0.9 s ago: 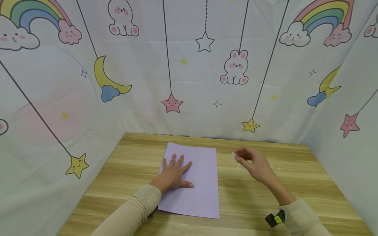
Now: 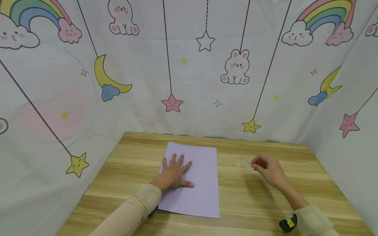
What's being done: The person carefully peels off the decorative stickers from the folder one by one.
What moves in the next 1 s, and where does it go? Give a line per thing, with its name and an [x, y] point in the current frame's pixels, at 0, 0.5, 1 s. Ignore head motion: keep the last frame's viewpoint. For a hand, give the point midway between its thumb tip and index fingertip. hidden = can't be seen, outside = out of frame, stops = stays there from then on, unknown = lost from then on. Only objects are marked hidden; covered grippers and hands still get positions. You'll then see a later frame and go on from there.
small shiny decorative sticker: [251, 167] [255, 178] [258, 180]
right hand: [248, 164] [250, 174] [254, 177]

